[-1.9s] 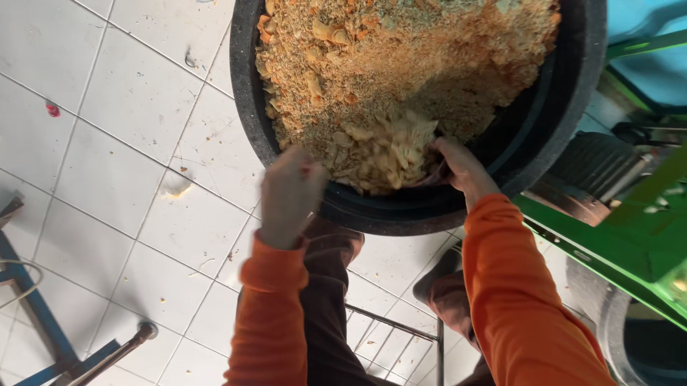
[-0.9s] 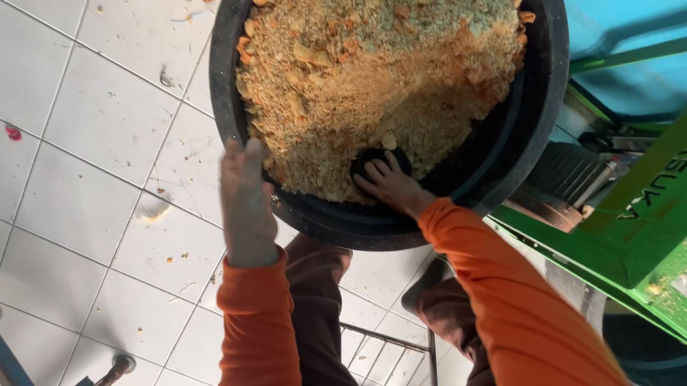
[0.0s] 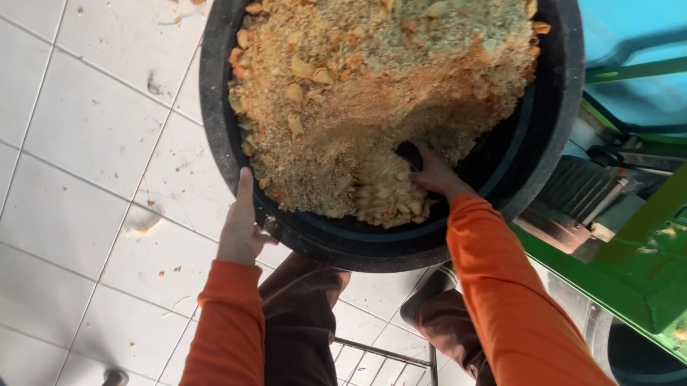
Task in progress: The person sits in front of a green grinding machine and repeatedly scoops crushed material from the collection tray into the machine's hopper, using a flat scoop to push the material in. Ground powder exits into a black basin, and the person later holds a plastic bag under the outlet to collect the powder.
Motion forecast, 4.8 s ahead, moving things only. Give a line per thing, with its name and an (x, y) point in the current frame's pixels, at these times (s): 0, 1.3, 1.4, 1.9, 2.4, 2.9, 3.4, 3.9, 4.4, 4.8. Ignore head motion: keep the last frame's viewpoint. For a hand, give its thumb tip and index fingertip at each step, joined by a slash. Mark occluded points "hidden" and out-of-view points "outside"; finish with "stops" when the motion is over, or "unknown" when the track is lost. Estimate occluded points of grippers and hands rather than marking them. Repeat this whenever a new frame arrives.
small red and black bowl: (409, 159) (402, 190) (398, 193) (453, 148) (408, 167) (435, 154) (463, 135) (425, 163) (433, 143) (411, 169)
left hand: (244, 163)/(270, 180) (207, 188)/(212, 184) (213, 188)/(219, 182) (212, 192)/(217, 176) (204, 190)/(202, 188) (204, 186)/(203, 187) (209, 187)/(201, 184) (190, 198)/(191, 186) (193, 199)/(191, 185) (172, 201)/(178, 189)
right hand: (409, 173)/(410, 131) (394, 165)/(396, 165) (394, 169)/(391, 172) (436, 171)/(485, 134) (392, 195)/(396, 146) (417, 170)/(421, 130) (451, 155)/(430, 129) (417, 181)/(428, 145) (422, 183)/(436, 139) (394, 179)/(418, 140)

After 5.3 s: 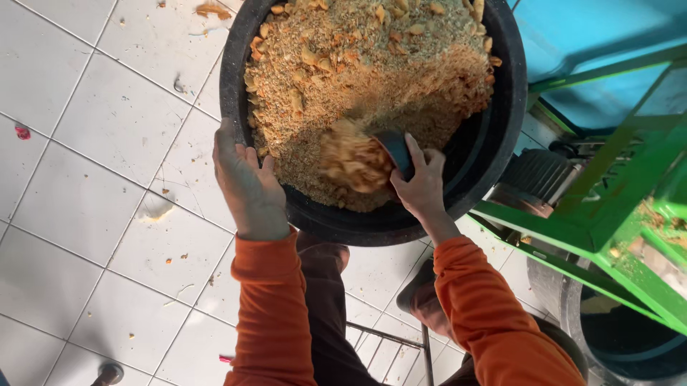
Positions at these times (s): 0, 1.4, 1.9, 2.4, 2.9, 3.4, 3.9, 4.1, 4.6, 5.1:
small red and black bowl: (393, 154) (303, 177) stops
left hand: (221, 127)/(220, 123) (391, 160)/(393, 171) (397, 197)/(397, 201) (393, 211)/(395, 212) (406, 189)/(397, 176) (451, 325)/(460, 302) (206, 357)/(188, 350) outside/(235, 368) outside outside
right hand: (392, 166)/(409, 126) (402, 196)/(382, 177) (422, 171)/(417, 176) (439, 123)/(439, 119) (448, 144)/(447, 140) (442, 296)/(436, 280) outside outside outside outside

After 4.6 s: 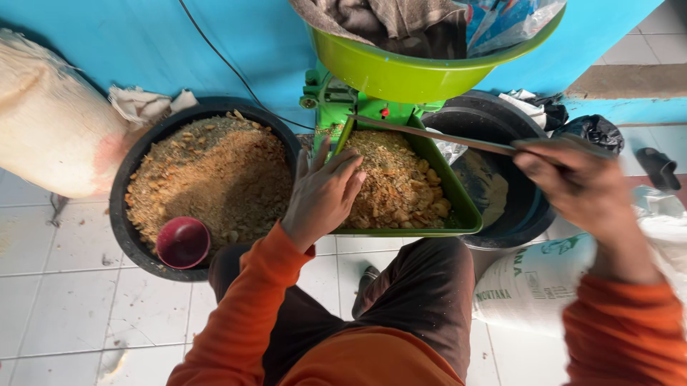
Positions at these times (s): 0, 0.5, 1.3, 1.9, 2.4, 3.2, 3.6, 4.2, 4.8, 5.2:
flat wooden stick: (442, 137) (471, 172) (492, 198) (434, 176) (452, 189) (450, 179) (451, 173) (447, 175) (420, 165) (416, 170)
left hand: (360, 177)/(356, 157) (370, 197)/(376, 187) (377, 184)/(381, 165) (382, 178)/(380, 175) (373, 136)/(379, 134) (368, 190)/(357, 174) (356, 194)/(359, 185) (354, 187)/(354, 174) (360, 186)/(358, 171) (356, 191)/(355, 177)
right hand: (519, 165)/(521, 151) (500, 185)/(525, 183) (541, 212)/(567, 212) (464, 202)/(477, 197) (500, 223)/(512, 216) (491, 210)/(502, 205) (484, 194)/(490, 186) (496, 185)/(502, 182) (453, 188)/(460, 180) (438, 195)/(443, 186)

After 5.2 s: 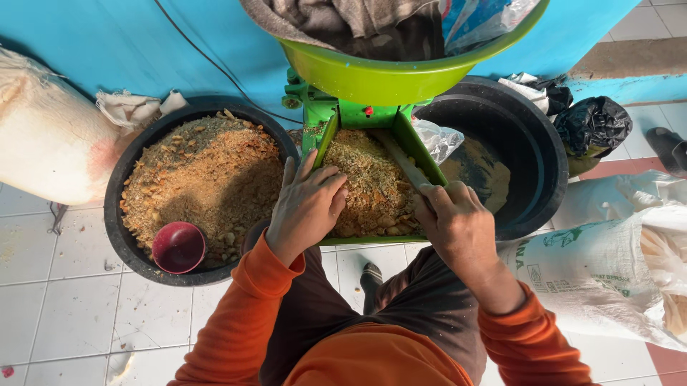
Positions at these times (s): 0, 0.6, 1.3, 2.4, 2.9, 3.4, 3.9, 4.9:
flat wooden stick: (408, 167) (437, 174) (428, 171) (448, 189) (435, 174) (420, 179) (403, 168) (406, 167)
left hand: (342, 194)/(342, 178) (348, 196)/(346, 180) (346, 197)/(344, 191) (359, 131)/(359, 136) (364, 128)/(359, 141) (347, 159)/(350, 153) (353, 194)/(343, 173) (360, 203)/(346, 174)
right hand: (425, 199)/(430, 190) (485, 210)/(496, 206) (465, 207)/(473, 201) (487, 231)/(502, 227) (461, 213)/(468, 206) (444, 212)/(451, 202) (424, 202)/(429, 193) (433, 203)/(437, 194)

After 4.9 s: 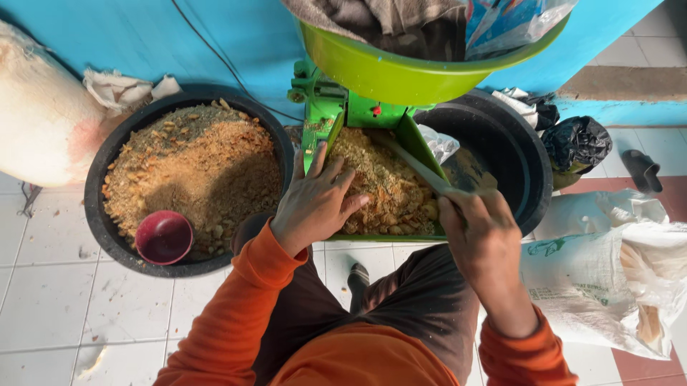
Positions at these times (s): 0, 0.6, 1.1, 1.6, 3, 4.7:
flat wooden stick: (416, 167) (410, 167) (425, 169) (454, 200) (411, 182) hidden
left hand: (366, 201)/(351, 171) (360, 193)/(345, 172) (348, 196)/(335, 174) (349, 199)/(331, 170) (373, 204)/(353, 179) unknown
right hand: (441, 205)/(445, 196) (438, 202)/(444, 194) (462, 207)/(468, 196) (520, 243)/(536, 237) (445, 215)/(456, 208) (533, 194)/(563, 204)

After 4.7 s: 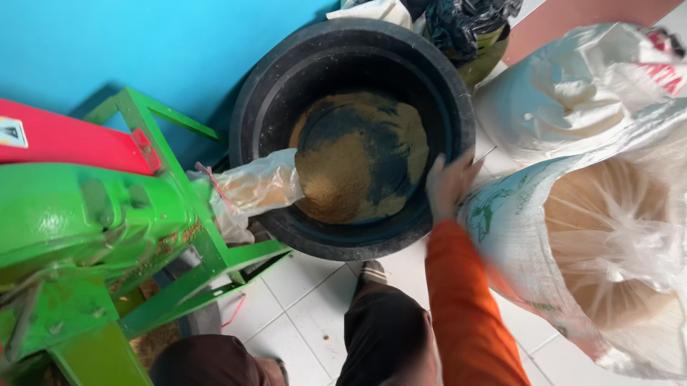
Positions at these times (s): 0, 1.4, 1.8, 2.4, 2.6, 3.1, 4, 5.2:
right hand: (438, 147)/(484, 135) (366, 192)/(367, 185) outside outside outside outside outside unknown

